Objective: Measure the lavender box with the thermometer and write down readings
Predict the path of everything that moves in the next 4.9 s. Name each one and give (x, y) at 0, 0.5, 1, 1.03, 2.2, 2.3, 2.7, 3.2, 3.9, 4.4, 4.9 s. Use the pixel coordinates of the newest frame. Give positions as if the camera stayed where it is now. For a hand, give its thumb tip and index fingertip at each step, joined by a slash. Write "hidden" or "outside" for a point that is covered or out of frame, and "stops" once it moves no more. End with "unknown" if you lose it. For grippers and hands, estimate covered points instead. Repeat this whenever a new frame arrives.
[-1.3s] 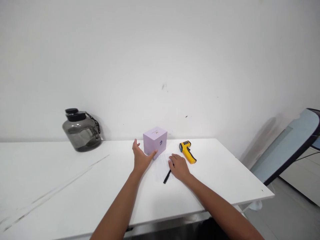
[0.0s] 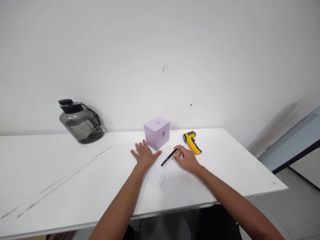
black pen: (169, 157) (179, 153) (192, 154) (190, 155) (186, 151) (186, 152) (186, 152) (186, 151) (186, 151) (187, 150) (187, 154)
printed sheet of paper: (166, 172) (169, 175) (174, 174) stops
left hand: (161, 150)/(143, 140) (161, 158)/(151, 149) unknown
right hand: (173, 156)/(172, 152) (179, 152)/(177, 146) (179, 148)/(178, 151) (179, 148)/(178, 152) (176, 150)/(180, 157) (176, 151)/(179, 157) (176, 150)/(181, 157) (176, 150)/(180, 157) (177, 150)/(181, 157) (177, 150)/(181, 157) (175, 149)/(175, 155)

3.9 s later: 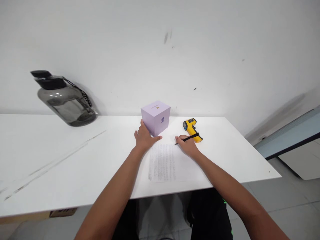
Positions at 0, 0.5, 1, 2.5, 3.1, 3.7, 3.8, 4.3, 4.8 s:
lavender box: (156, 118) (156, 118) (155, 117) (155, 117) (156, 117) (161, 120) (163, 122) stops
yellow infrared thermometer: (191, 129) (191, 129) (191, 129) (191, 129) (191, 127) (200, 130) (187, 134) (180, 137) (180, 137)
black pen: (187, 139) (188, 138) (187, 142) (168, 152) stops
left hand: (162, 137)/(142, 119) (162, 137)/(142, 118) (158, 130)/(143, 119) (156, 128)/(146, 121) (158, 128)/(145, 122) (159, 127)/(150, 124) (161, 128)/(153, 124) (163, 133)/(155, 126) (164, 132)/(156, 127)
right hand: (176, 137)/(180, 144) (177, 137)/(180, 144) (175, 136)/(174, 142) (184, 138)/(178, 136) (188, 131)/(194, 127) (184, 138)/(187, 133) (180, 141)/(182, 138) (175, 143)/(177, 142) (175, 144)/(175, 140)

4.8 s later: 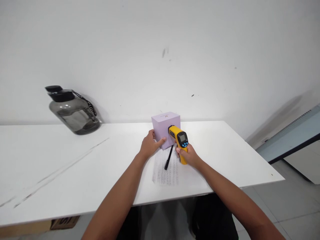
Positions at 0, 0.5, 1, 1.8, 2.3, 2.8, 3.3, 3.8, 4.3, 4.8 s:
yellow infrared thermometer: (181, 141) (184, 136) (184, 136) (184, 136) (183, 135) (183, 136) (189, 131) (191, 132) (189, 132) (193, 136)
black pen: (169, 157) (169, 157) (169, 157) (169, 157) (169, 157) (169, 157) (169, 157) (169, 157) (169, 157) (165, 149)
right hand: (175, 149)/(175, 145) (178, 145)/(181, 142) (179, 144)/(182, 140) (179, 145)/(182, 140) (178, 145)/(181, 140) (178, 145)/(181, 140) (183, 139)/(190, 129) (190, 137)/(193, 131) (186, 139)/(187, 137) (178, 146)/(173, 145)

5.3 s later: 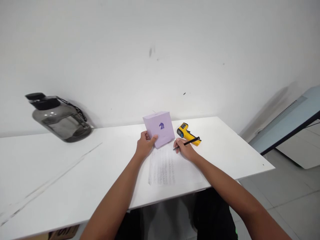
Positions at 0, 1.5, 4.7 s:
yellow infrared thermometer: (187, 134) (187, 134) (185, 126)
black pen: (186, 143) (185, 143) (156, 154)
right hand: (175, 139)/(174, 148) (173, 143)/(176, 150) (181, 132)/(184, 129)

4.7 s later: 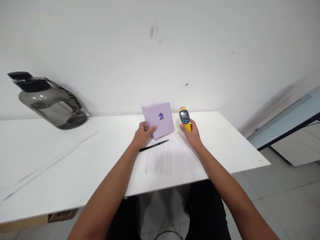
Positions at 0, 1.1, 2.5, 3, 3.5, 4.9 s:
yellow infrared thermometer: (185, 119) (173, 129) (187, 119) (188, 119) (186, 119) (184, 126)
black pen: (154, 145) (154, 145) (154, 145) (154, 145) (154, 145) (179, 149)
right hand: (180, 125)/(183, 122) (167, 139)/(168, 135) (181, 128)/(184, 121) (181, 128)/(184, 122) (180, 126)/(187, 120) (174, 140)/(174, 136)

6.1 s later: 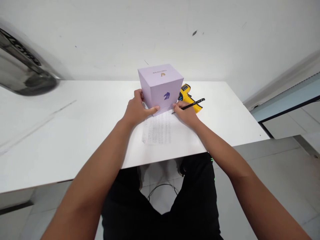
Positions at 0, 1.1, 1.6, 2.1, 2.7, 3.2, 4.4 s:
yellow infrared thermometer: (189, 97) (189, 97) (189, 97) (189, 97) (189, 97) (189, 97) (197, 83)
black pen: (189, 106) (189, 105) (188, 105) (188, 106) (194, 106) (166, 125) (158, 122)
left hand: (157, 109)/(146, 93) (158, 109)/(146, 93) (157, 109)/(146, 93) (157, 109)/(146, 93) (156, 106)/(144, 93) (155, 103)/(143, 92) (144, 93)/(141, 91)
right hand: (171, 104)/(179, 112) (173, 105)/(178, 113) (173, 105)/(179, 112) (172, 105)/(179, 112) (179, 97)/(175, 106) (173, 115)/(166, 109) (189, 92)/(187, 91)

